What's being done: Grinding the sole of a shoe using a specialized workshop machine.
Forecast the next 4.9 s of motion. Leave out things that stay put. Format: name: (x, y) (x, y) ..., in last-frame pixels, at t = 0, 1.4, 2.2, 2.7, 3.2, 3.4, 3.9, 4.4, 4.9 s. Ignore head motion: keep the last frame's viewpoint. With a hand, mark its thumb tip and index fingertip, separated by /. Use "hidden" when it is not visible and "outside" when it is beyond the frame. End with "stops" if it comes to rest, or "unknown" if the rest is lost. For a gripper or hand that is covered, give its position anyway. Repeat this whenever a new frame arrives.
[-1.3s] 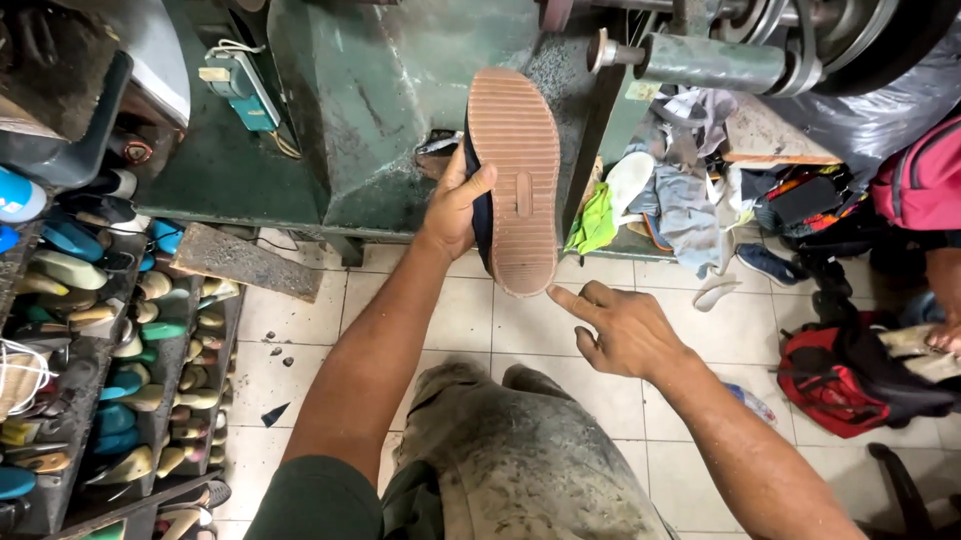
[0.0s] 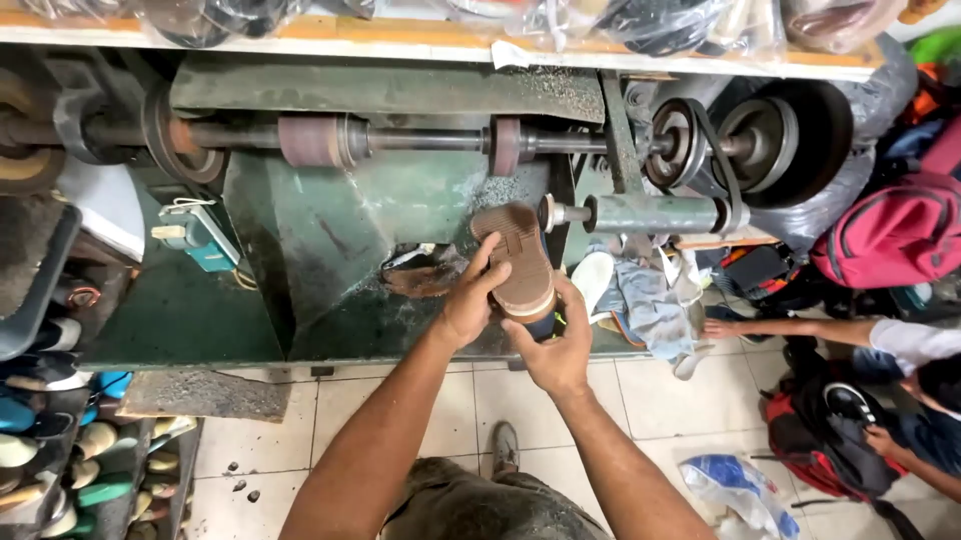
navy sneaker with tan sole: (518, 270) (517, 297) (506, 355) (518, 364) (547, 380) (550, 384) (583, 407) (553, 380) (605, 436)
left hand: (513, 257)/(497, 224) (531, 348)/(485, 264) (495, 322)/(502, 273) (517, 371)/(518, 318) (557, 395)/(533, 330) (547, 401)/(534, 330) (543, 392)/(583, 378) (515, 354)/(539, 344) (582, 465)/(586, 385)
right hand: (507, 322)/(557, 277) (525, 290)/(533, 260) (557, 351)/(524, 313) (564, 378)/(535, 323) (589, 354)/(641, 342) (587, 385)/(589, 354) (608, 404)/(614, 393) (559, 374)/(569, 369) (641, 412)/(668, 382)

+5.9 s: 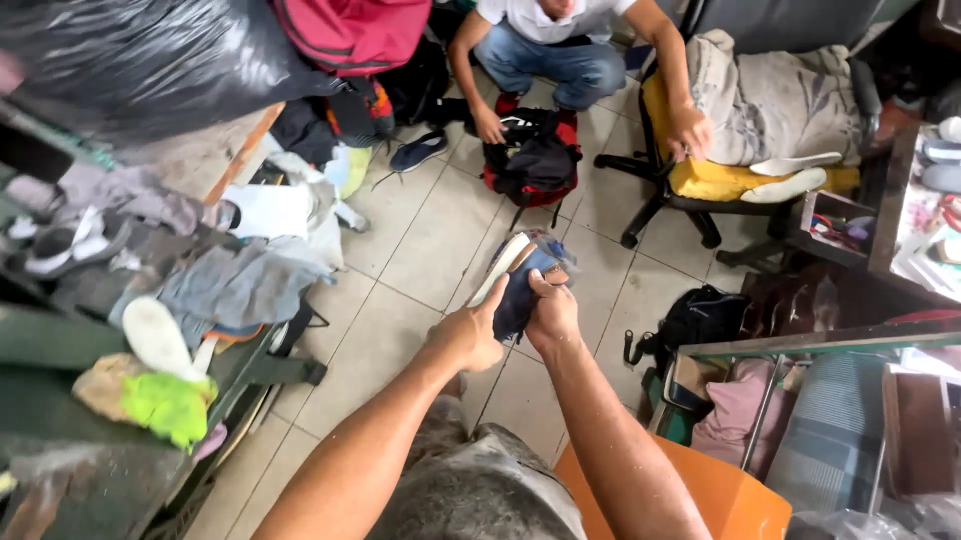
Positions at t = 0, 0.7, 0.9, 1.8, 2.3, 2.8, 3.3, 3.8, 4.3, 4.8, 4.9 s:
navy sneaker with tan sole: (515, 288) (543, 174) (553, 167) (610, 196) (605, 220) (606, 171) (585, 149) (583, 151) (580, 180) (618, 157) (623, 155)
left hand: (488, 351)/(504, 278) (532, 180)/(557, 143) (548, 156)/(572, 119) (593, 186)/(628, 167) (522, 239)/(547, 235) (616, 163)/(608, 137) (557, 162)/(578, 115) (546, 169)/(575, 125) (550, 199)/(561, 144) (592, 177)/(600, 134) (596, 181)/(606, 146)
right hand: (531, 269)/(531, 265) (562, 169)/(564, 171) (562, 160)/(563, 163) (650, 190)/(645, 191) (654, 201)/(651, 200) (647, 142)/(644, 149) (608, 148)/(606, 159) (599, 144)/(607, 156) (608, 177)/(607, 183) (613, 188)/(626, 178) (613, 189)/(625, 177)

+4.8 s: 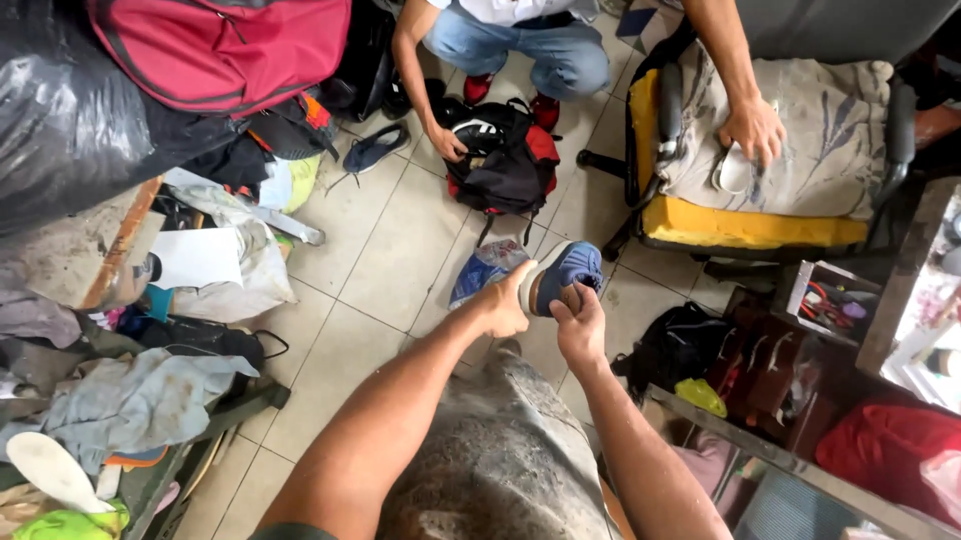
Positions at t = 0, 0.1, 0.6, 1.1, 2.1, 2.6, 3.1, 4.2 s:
navy sneaker with tan sole: (562, 279) (567, 277) (554, 331) (565, 366) (539, 301) (496, 287) (512, 307) (570, 308)
left hand: (517, 334)/(536, 261) (521, 340)/(543, 275) (453, 260)/(446, 188) (428, 247)/(427, 186) unknown
right hand: (558, 303)/(577, 283) (557, 306)/(576, 284) (555, 354)/(572, 334) (566, 389)/(571, 374) (551, 314)/(550, 306) (505, 297)/(509, 295) (524, 297)/(534, 293) (597, 302)/(604, 291)

